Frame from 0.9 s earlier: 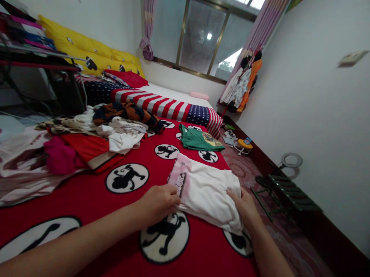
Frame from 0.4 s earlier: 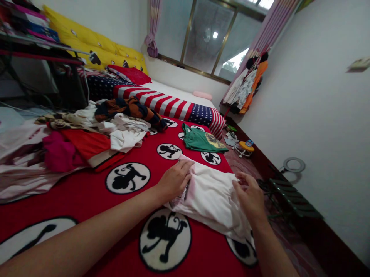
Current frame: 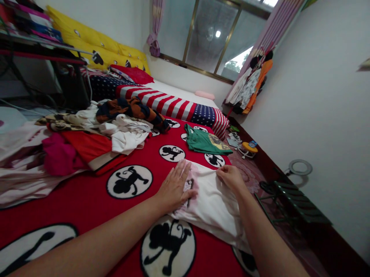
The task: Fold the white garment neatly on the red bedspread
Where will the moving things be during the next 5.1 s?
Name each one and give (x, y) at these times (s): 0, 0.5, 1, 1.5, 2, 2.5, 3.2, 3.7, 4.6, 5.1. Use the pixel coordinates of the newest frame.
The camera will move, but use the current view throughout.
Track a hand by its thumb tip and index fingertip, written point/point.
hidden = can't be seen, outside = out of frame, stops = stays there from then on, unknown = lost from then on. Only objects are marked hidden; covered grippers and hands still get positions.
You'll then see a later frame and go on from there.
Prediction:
white garment with pink print: (213, 202) (210, 201) (208, 201) (215, 199) (207, 211) (203, 203) (215, 200) (215, 200) (213, 202) (216, 203)
left hand: (197, 191)/(190, 164) (198, 193)/(190, 165) (196, 193)/(193, 169) (172, 200)/(163, 201) (175, 201)/(164, 205) (164, 196)/(161, 204) (181, 214)/(185, 213) (176, 212)/(183, 219) (191, 208)/(199, 192) (196, 212)/(202, 198)
right hand: (218, 173)/(217, 176) (198, 165)/(201, 165) (197, 164)/(198, 162) (184, 215)/(183, 211) (191, 176)/(190, 173) (196, 158)/(195, 161) (240, 180)/(240, 180) (246, 180)/(246, 181) (253, 235)/(255, 238) (261, 235)/(261, 231)

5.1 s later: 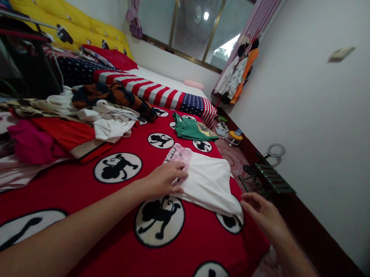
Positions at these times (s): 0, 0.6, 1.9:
right hand: (239, 201)/(239, 199) (204, 171)/(212, 162) (226, 161)/(224, 163)

